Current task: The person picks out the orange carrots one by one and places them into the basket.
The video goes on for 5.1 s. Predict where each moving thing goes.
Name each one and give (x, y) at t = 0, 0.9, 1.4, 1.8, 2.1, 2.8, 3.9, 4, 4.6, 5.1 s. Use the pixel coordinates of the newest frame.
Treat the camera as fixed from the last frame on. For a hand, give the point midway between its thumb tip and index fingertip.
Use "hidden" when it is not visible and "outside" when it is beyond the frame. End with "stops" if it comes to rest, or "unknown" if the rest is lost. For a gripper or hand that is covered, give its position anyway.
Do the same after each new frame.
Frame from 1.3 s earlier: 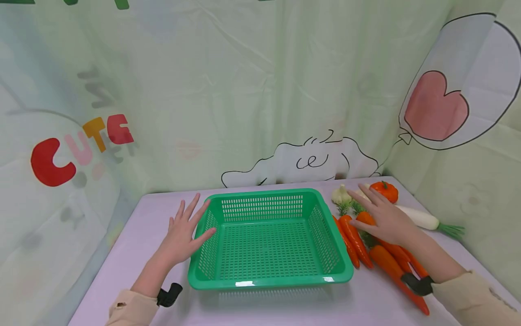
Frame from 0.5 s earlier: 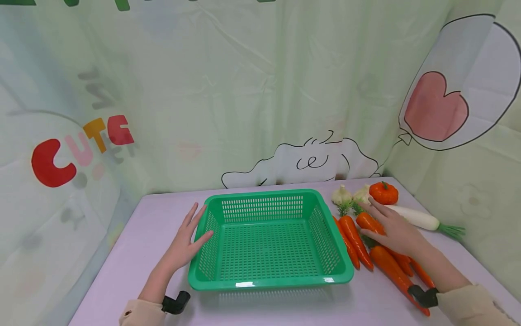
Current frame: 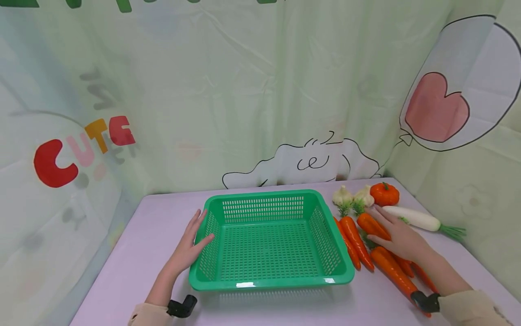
orange carrot with green top: (374, 227) (374, 229) (373, 230) (370, 226) (369, 225) (360, 222) (303, 217) (299, 217) (277, 217) (260, 224)
right hand: (377, 223) (382, 231) (383, 230) (382, 227) (380, 224) (371, 207) (314, 201) (310, 202) (289, 202) (270, 210)

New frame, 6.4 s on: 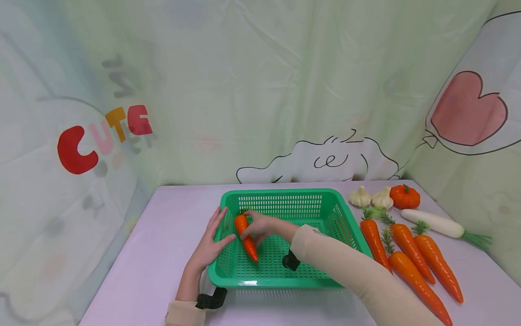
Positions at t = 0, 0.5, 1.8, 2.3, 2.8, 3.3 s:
orange carrot with green top: (246, 237) (243, 242) (239, 250) stops
right hand: (254, 226) (252, 231) (253, 237) (256, 234) (268, 227) (296, 213)

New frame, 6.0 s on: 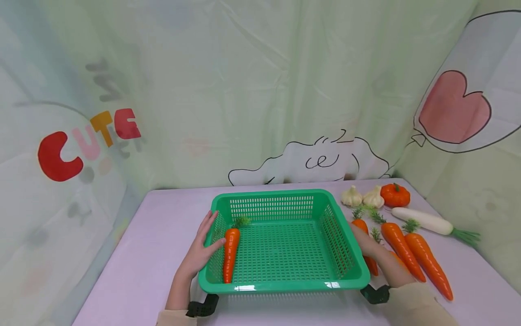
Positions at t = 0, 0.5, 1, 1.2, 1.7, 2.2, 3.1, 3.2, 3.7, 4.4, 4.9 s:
orange carrot with green top: hidden hidden (357, 232) (356, 228) (362, 227) (362, 220) (341, 213) (337, 213) (313, 215) (286, 225) (273, 235)

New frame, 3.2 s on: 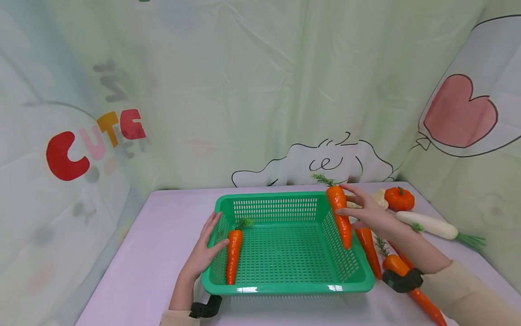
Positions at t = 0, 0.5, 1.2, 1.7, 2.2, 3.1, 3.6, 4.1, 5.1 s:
orange carrot with green top: (340, 216) (317, 217) (289, 227) (276, 237) (265, 245) (254, 252) stops
right hand: (350, 196) (325, 199) (294, 211) (279, 224) (267, 232) (260, 236) (260, 237) (262, 225) (315, 205)

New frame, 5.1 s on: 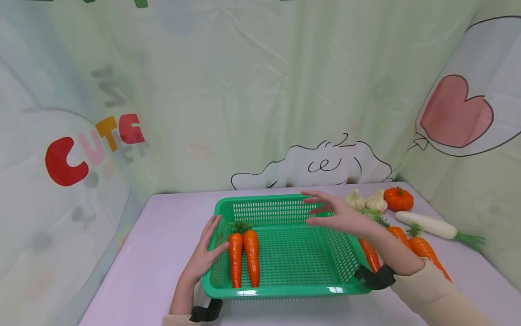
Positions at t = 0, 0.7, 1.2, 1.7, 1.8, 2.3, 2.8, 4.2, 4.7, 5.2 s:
orange carrot with green top: (370, 254) (370, 254) (370, 254) (367, 249) (366, 249) (363, 245) (364, 243) (332, 223) (303, 228) (287, 233)
right hand: (315, 206) (362, 202) (368, 217) (370, 228) (370, 230) (367, 233) (371, 229) (340, 204) (310, 211) (292, 220)

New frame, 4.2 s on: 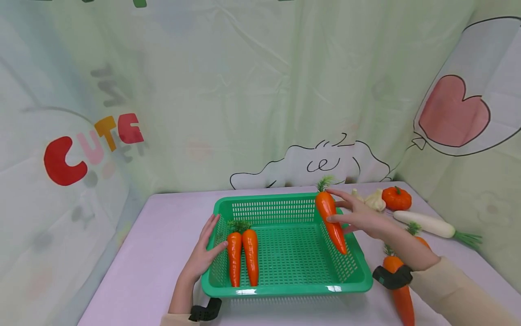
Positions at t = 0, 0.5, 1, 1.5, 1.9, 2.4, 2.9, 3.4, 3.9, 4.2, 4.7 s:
orange carrot with green top: (331, 222) (303, 227) (287, 232) (277, 240) (270, 247) (267, 252) stops
right hand: (339, 203) (309, 210) (291, 219) (281, 229) (276, 234) (277, 235) (280, 229) (296, 221) (329, 220) (353, 216) (395, 222)

